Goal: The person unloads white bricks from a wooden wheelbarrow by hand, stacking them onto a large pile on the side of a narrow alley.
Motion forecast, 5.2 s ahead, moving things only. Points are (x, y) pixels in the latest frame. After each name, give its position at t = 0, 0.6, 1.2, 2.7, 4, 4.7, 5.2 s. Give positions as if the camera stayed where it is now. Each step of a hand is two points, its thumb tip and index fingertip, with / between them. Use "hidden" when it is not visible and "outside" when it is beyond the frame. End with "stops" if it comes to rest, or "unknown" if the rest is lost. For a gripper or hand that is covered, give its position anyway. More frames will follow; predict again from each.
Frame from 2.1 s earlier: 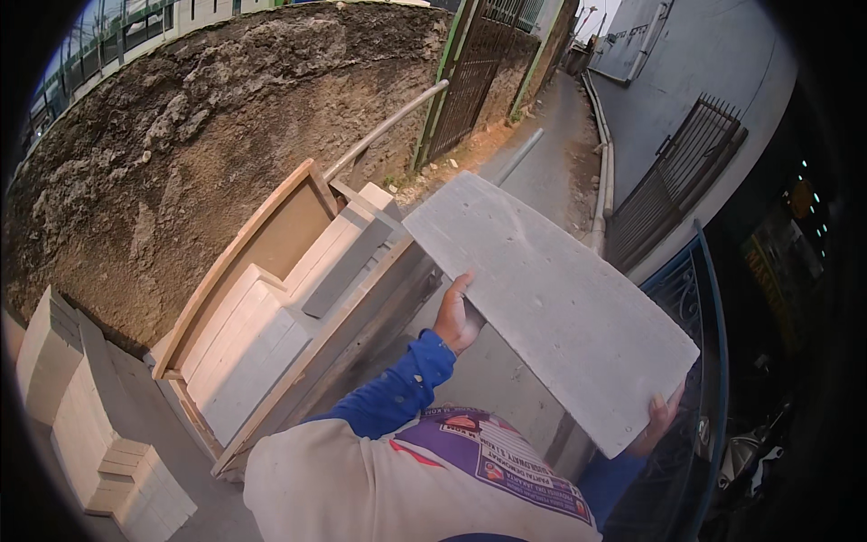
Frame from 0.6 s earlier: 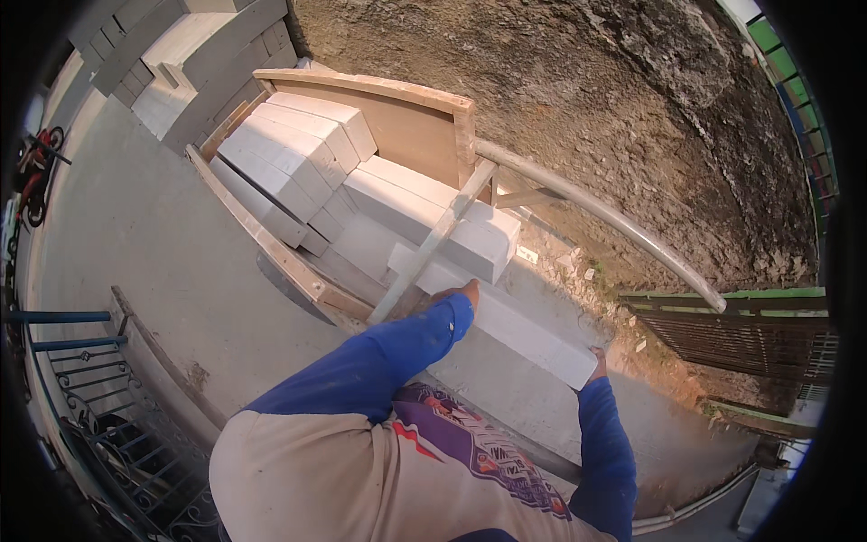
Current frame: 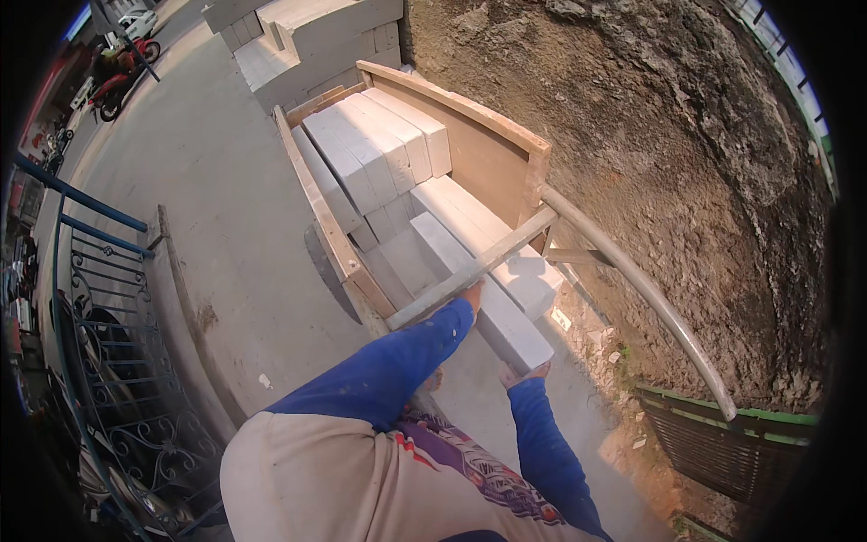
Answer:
white rectangular brick: (481, 289) (457, 253) stops
left hand: (480, 279)/(464, 285) (364, 379)/(390, 366) (184, 251)/(196, 246) (163, 129)/(169, 138) (218, 54)/(225, 55) unknown
right hand: (544, 350)/(523, 347) (552, 337)/(547, 348) (262, 198)/(274, 198) unknown

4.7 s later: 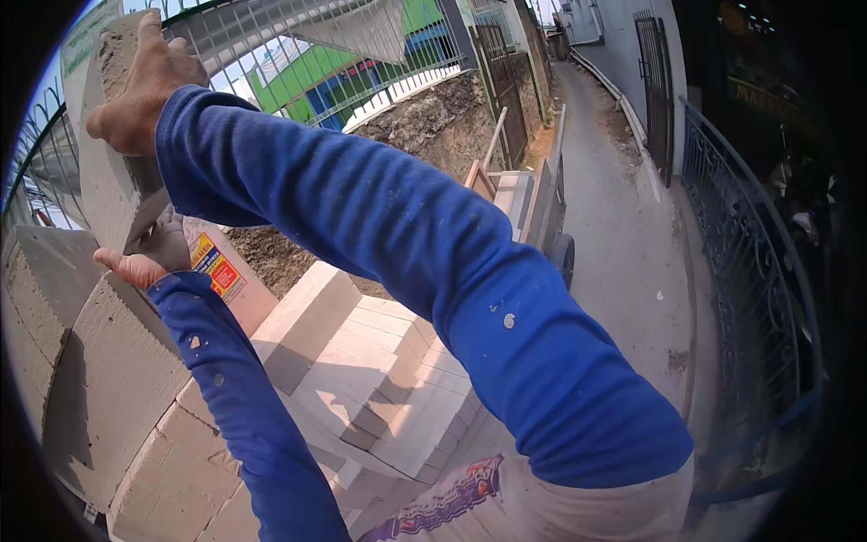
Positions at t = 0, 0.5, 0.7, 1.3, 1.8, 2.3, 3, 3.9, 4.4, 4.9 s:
white rectangular brick: (119, 135) (353, 59) (506, 104) (584, 129) (611, 119) (589, 103) (553, 128) (546, 187) (537, 185) (537, 185)
left hand: (105, 247)/(145, 220) (237, 136)/(241, 130) (304, 144)/(298, 140) (544, 154)/(555, 147) (589, 131)/(599, 129) (578, 120)/(581, 121) (549, 145)/(552, 149) (536, 200)/(549, 210) (556, 146)/(554, 154) (576, 153)/(571, 163)
right hand: (109, 126)/(167, 41) (507, 20)/outside (622, 87)/(609, 64) (685, 154)/(689, 138) (686, 126)/(689, 121) (630, 83)/(627, 85) (551, 101)/(551, 107) (549, 163)/(552, 169) (532, 178)/(541, 192) (518, 150)/(522, 153)

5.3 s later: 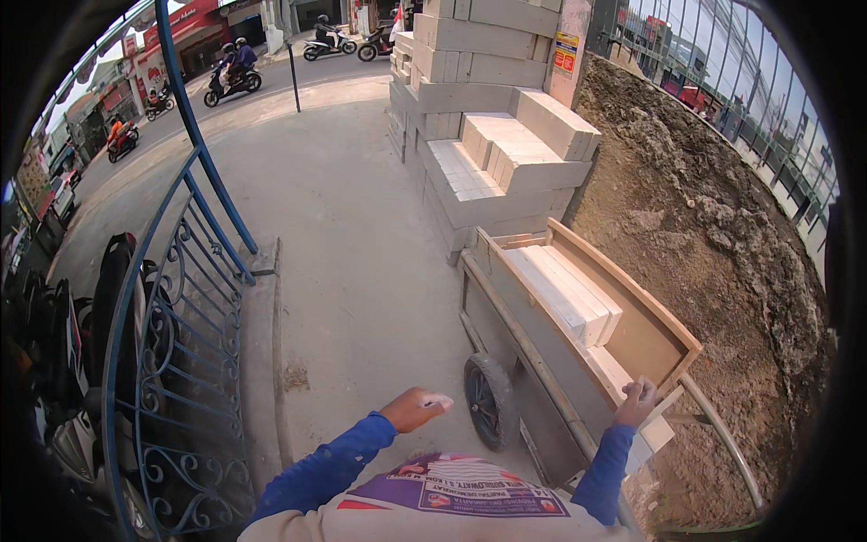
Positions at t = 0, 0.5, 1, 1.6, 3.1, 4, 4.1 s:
left hand: (447, 409)/(449, 406) (311, 329)/(317, 335) (313, 372)/(318, 385) (306, 192)/(307, 199) (372, 141)/(370, 148) (419, 24)/(435, 30) (420, 14)/(438, 20)
right hand: (641, 380)/(635, 382) (481, 237)/(481, 241) (466, 73)/(476, 70) outside outside outside outside

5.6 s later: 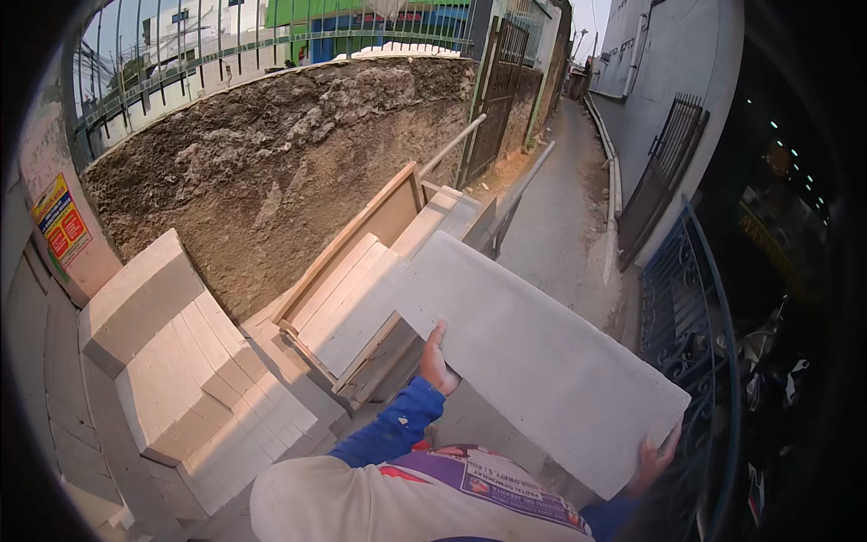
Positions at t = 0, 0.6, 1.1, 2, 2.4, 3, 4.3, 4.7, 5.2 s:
white rectangular brick: (535, 355) (590, 240) (571, 161) (512, 170) (511, 184) (505, 203) (479, 220) (479, 220) hidden
left hand: (441, 320)/(459, 315) (537, 218)/(548, 218) (531, 171)/(538, 170) (497, 190)/(501, 199) (500, 197)/(505, 205) (490, 217)/(497, 235) (513, 191)/(504, 198) (526, 229)/(514, 237) (532, 288)/(524, 305)
right hand: (652, 445)/(675, 403) (680, 301)/(692, 294) (638, 159)/(641, 155) (521, 130)/(520, 135) (513, 150)/(513, 154) (505, 168)/(506, 174) (478, 211)/(481, 226) (470, 217)/(474, 225) (458, 198)/(453, 199)

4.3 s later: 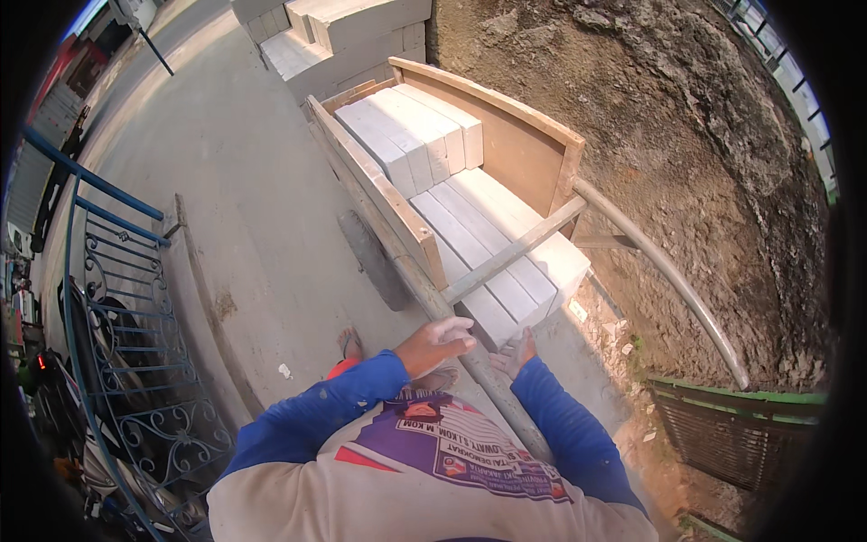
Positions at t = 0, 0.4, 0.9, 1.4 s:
left hand: (467, 344)/(470, 325) (349, 309)/(364, 297) (251, 244)/(260, 244) (218, 246)/(224, 237)
right hand: (527, 328)/(510, 340) (517, 308)/(517, 329) (495, 223)/(509, 229) (440, 116)/(455, 125)

